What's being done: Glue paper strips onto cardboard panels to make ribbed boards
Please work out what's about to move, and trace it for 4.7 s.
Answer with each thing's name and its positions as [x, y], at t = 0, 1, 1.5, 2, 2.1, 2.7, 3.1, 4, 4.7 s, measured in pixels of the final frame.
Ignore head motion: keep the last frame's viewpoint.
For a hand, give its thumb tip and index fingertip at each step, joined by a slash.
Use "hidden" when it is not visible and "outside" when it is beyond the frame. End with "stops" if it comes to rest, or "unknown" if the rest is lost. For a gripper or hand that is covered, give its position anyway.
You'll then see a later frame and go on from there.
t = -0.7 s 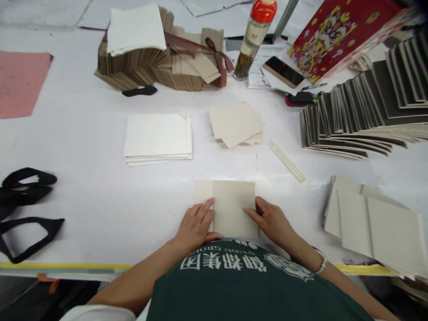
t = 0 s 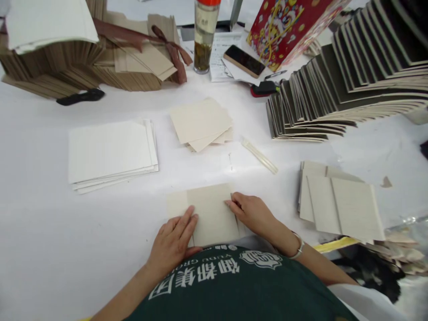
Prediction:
grey-beige square sheet: [212, 214] [213, 216] [225, 245] [252, 307] [260, 305] [242, 230] [402, 233] [357, 231] [110, 267]
cream backing panel: [178, 205] [179, 203] [188, 268] outside outside [229, 264] [346, 255] [310, 217] [81, 317]
stack of two-layer panels: [339, 202] [339, 202] [339, 202] [339, 202] [339, 202] [339, 202] [339, 202] [322, 225] [113, 270]
left hand: [201, 246]/[196, 218] [193, 232]/[197, 219] [212, 234]/[203, 227] [236, 311]/[230, 284] [239, 317]/[229, 286] [233, 247]/[224, 225] [401, 247]/[358, 205] [329, 226]/[292, 209] outside/[52, 318]
right hand: [227, 202]/[235, 208] [223, 226]/[224, 194] [230, 214]/[241, 183] [270, 273]/[268, 266] [278, 265]/[269, 256] [243, 243]/[249, 206] outside/[421, 199] [357, 231]/[342, 227] [141, 253]/[145, 217]

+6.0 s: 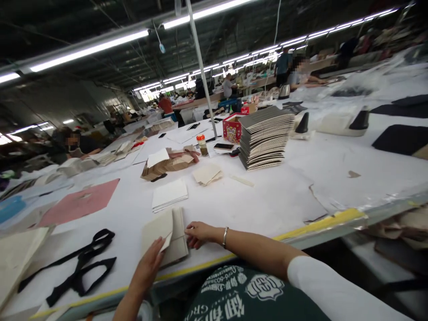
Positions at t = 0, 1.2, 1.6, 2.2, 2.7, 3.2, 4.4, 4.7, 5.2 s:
narrow beige paper strip: hidden hidden [241, 212] [258, 225] hidden hidden hidden hidden hidden
narrow beige paper strip: hidden hidden hidden hidden [239, 214] [239, 216] [241, 217] [254, 241] [274, 209]
left hand: [159, 251]/[162, 239] [240, 224]/[238, 211] [242, 224]/[239, 208] [238, 220]/[237, 211] [233, 204]/[233, 204] [234, 204]/[235, 200] [239, 228]/[234, 211] [238, 230]/[232, 206] [233, 220]/[231, 207]
right hand: [184, 230]/[186, 232] [241, 205]/[237, 202] [239, 206]/[239, 206] [248, 204]/[246, 207] [238, 203]/[241, 206] [237, 203]/[239, 206] [235, 208]/[234, 209] [247, 233]/[246, 234] [268, 197]/[268, 198]

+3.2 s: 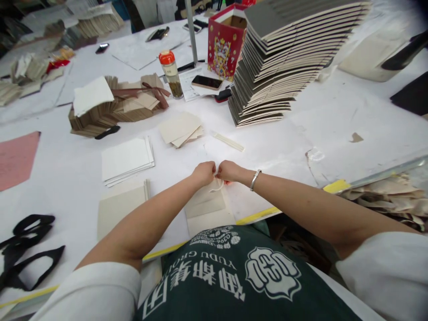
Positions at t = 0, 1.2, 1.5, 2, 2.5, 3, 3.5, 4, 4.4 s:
narrow beige paper strip: [217, 186] [219, 190] [231, 218] [258, 184] [256, 173] stops
narrow beige paper strip: hidden hidden hidden hidden [211, 182] [210, 182] [211, 192] [212, 233] [257, 173]
left hand: [213, 178]/[214, 173] [217, 208]/[212, 187] [217, 211]/[211, 182] [211, 200]/[210, 183] [205, 182]/[205, 181] [206, 205]/[204, 187] [207, 214]/[204, 188] [205, 217]/[210, 190] [194, 190]/[197, 184]
right hand: [217, 178]/[220, 181] [214, 186]/[213, 185] [227, 221]/[227, 221] [260, 177]/[258, 175] [209, 183]/[212, 188] [210, 182]/[208, 178] [205, 188]/[205, 187] [212, 265]/[212, 267] [246, 163]/[244, 161]

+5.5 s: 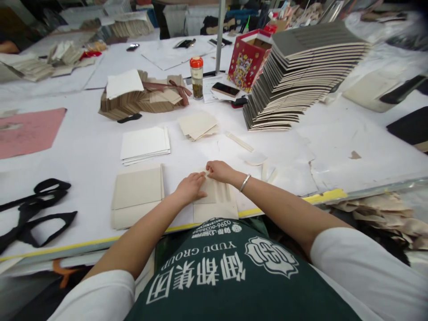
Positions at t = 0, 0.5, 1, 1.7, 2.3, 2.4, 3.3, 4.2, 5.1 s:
beige ribbed panel: [215, 197] [216, 200] [214, 195] [216, 197] [218, 198] [217, 197] [221, 191] [219, 195] [219, 195]
narrow beige paper strip: [207, 175] [206, 194] [260, 172] hidden hidden hidden hidden hidden hidden
narrow beige paper strip: hidden hidden hidden hidden [202, 178] [201, 175] [210, 212] hidden hidden
left hand: [205, 196]/[206, 182] [203, 202]/[206, 178] [198, 177]/[203, 173] [203, 175]/[204, 175] [200, 180]/[203, 174] [197, 187]/[200, 176] [204, 204]/[201, 182] [196, 178]/[196, 176] [197, 180]/[199, 172]
right hand: [210, 174]/[208, 169] [207, 212]/[207, 212] [256, 158]/[256, 154] [204, 175]/[206, 182] [204, 177]/[205, 182] [206, 178]/[207, 184] [211, 223]/[211, 224] [200, 177]/[202, 182] [198, 178]/[201, 183]

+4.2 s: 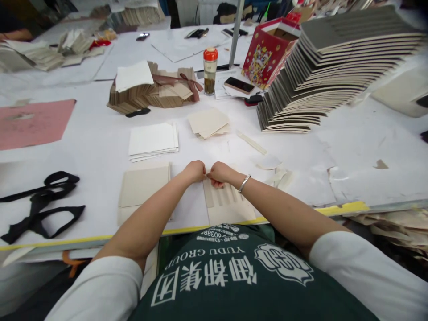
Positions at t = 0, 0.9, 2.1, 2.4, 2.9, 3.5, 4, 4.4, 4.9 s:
beige ribbed panel: [227, 198] [227, 197] [215, 185] [201, 173] [208, 178] [221, 173] [221, 169] [217, 147] [211, 141]
small pile of beige sheets: [209, 123] [209, 123] [209, 123] [209, 123] [209, 123] [206, 122] [182, 104] [92, 137] [88, 139]
left hand: [204, 178]/[204, 176] [206, 181]/[208, 173] [228, 217]/[231, 198] [212, 195]/[216, 182] [189, 186]/[178, 174] [212, 137]/[213, 122] [178, 119]/[182, 102] [97, 147]/[98, 133] [164, 227]/[158, 197]
right hand: [208, 178]/[211, 184] [206, 179]/[209, 184] [263, 173]/[263, 161] [267, 176]/[267, 167] [219, 175]/[218, 169] [233, 166]/[231, 161] [230, 159]/[230, 157] [221, 136]/[224, 134] [212, 148]/[216, 135]

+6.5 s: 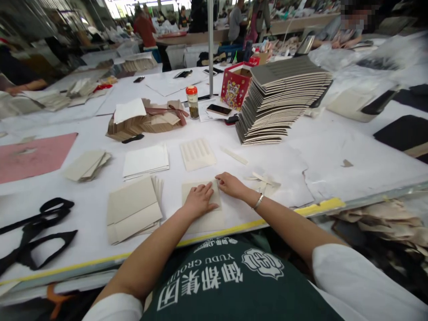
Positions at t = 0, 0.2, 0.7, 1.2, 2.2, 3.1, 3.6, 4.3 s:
narrow beige paper strip: hidden [216, 187] [216, 189] [257, 185] hidden hidden hidden hidden
narrow beige paper strip: hidden hidden hidden hidden [214, 182] [207, 199] [258, 177] hidden
left hand: [217, 206]/[214, 192] [218, 205]/[215, 189] [217, 208]/[215, 184] [212, 204]/[213, 193] [209, 183]/[213, 178] [207, 211]/[207, 185] [202, 195]/[205, 184] [203, 184]/[208, 175]
right hand: [221, 186]/[216, 181] [216, 182]/[214, 180] [218, 188]/[216, 188] [249, 172]/[247, 169] [214, 184]/[215, 186] [213, 208]/[212, 209] [255, 180]/[254, 175] [207, 187]/[209, 189]

